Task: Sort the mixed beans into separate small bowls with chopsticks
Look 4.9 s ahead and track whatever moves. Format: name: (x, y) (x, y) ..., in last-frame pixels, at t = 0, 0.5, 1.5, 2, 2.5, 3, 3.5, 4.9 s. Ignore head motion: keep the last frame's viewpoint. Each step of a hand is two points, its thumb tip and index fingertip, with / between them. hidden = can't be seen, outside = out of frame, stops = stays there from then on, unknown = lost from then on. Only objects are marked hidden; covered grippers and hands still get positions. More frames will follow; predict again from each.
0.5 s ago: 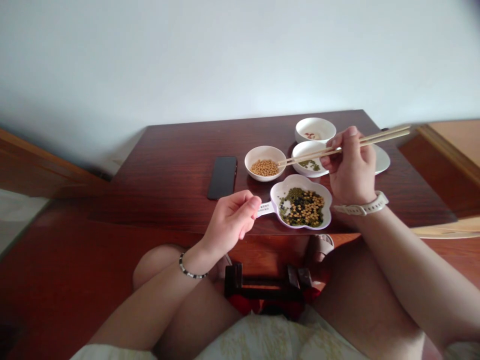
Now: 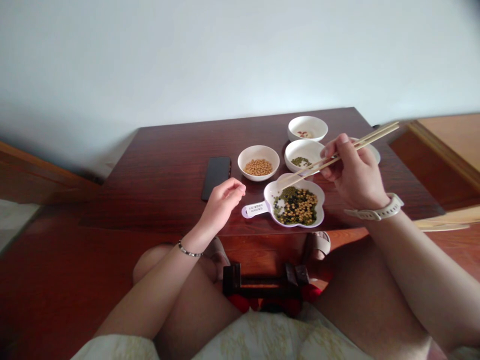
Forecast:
pair of wooden chopsticks: (338, 157) (328, 175) (328, 175) (325, 174) (334, 159) (336, 145) (323, 172) (323, 147)
left hand: (250, 186)/(243, 198) (266, 200)/(256, 213) stops
right hand: (331, 131)/(326, 158) (320, 153)/(318, 178) (318, 154)/(317, 178) (315, 154)/(313, 180) (333, 134)/(324, 160) (342, 118)/(325, 146) (318, 152)/(313, 175) (325, 116)/(315, 148)

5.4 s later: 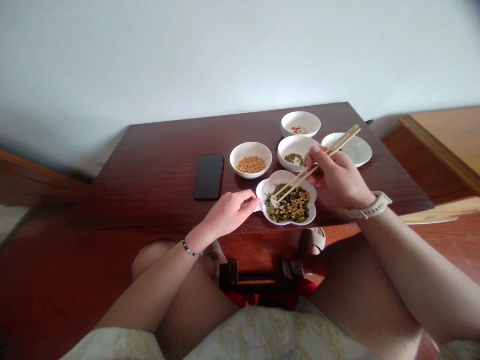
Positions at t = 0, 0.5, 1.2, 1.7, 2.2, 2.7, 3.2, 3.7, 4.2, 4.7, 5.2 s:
pair of wooden chopsticks: (317, 164) (312, 169) (318, 166) (316, 167) (321, 148) (325, 144) (318, 172) (318, 171) (330, 155) (316, 129) (362, 122)
left hand: (260, 201)/(253, 213) (261, 200)/(253, 213) (259, 202)/(252, 213) (260, 201)/(253, 213) (261, 201)/(253, 213) (258, 201)/(253, 213) (264, 200)/(257, 214) (265, 201)/(256, 214) (266, 202)/(256, 215) (267, 205)/(260, 217) (270, 206)/(257, 218)
right hand: (306, 142)/(308, 168) (302, 150)/(304, 175) (309, 143)/(310, 169) (307, 148)/(308, 173) (320, 121)/(316, 147) (327, 115)/(318, 144) (310, 153)/(308, 176) (308, 154)/(307, 177) (326, 126)/(323, 155) (314, 95)/(294, 120) (366, 76)/(337, 131)

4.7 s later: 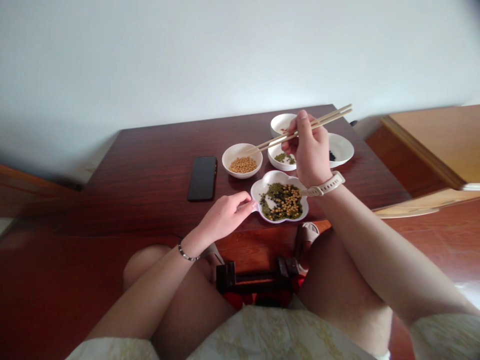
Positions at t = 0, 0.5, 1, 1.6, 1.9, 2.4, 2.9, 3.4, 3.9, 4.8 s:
pair of wooden chopsticks: (300, 131) (336, 124) (346, 153) (340, 157) (328, 164) (321, 165) (313, 167) (310, 168) stops
right hand: (295, 100)/(280, 123) (335, 84)/(317, 132) (331, 123)/(328, 163) (326, 127)/(323, 164) (322, 131)/(317, 167) (314, 138)/(311, 169) (302, 144)/(304, 172) (300, 145)/(300, 171) (298, 143)/(301, 170) (305, 144)/(301, 168)

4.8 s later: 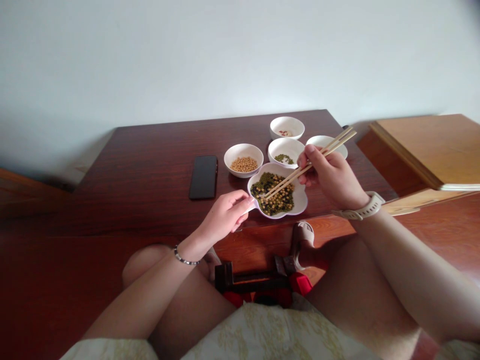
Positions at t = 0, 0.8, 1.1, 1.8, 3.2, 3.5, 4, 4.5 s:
pair of wooden chopsticks: (309, 164) (348, 138) (354, 136) (307, 168) (301, 170) stops
right hand: (305, 144)/(300, 168) (349, 119)/(337, 140) (361, 106)/(347, 134) (304, 147)/(298, 170) (299, 149)/(293, 174) stops

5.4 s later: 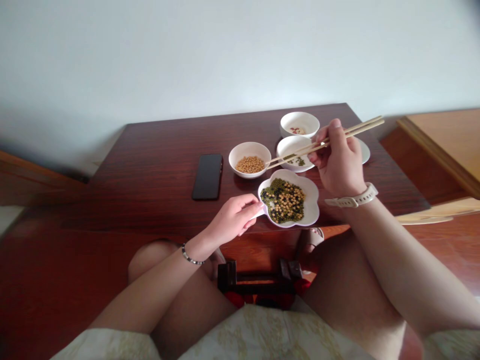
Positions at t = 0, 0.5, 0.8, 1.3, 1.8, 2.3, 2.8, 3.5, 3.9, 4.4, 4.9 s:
pair of wooden chopsticks: (325, 143) (316, 162) (312, 163) (314, 161) (306, 163) stops
right hand: (330, 113)/(315, 143) (308, 141)/(305, 166) (304, 144)/(301, 168) (306, 137)/(305, 164) (297, 136)/(298, 164) (295, 144)/(295, 169) (296, 144)/(296, 169) (294, 144)/(295, 169) (293, 144)/(294, 169) (297, 140)/(297, 167) (293, 143)/(294, 169)

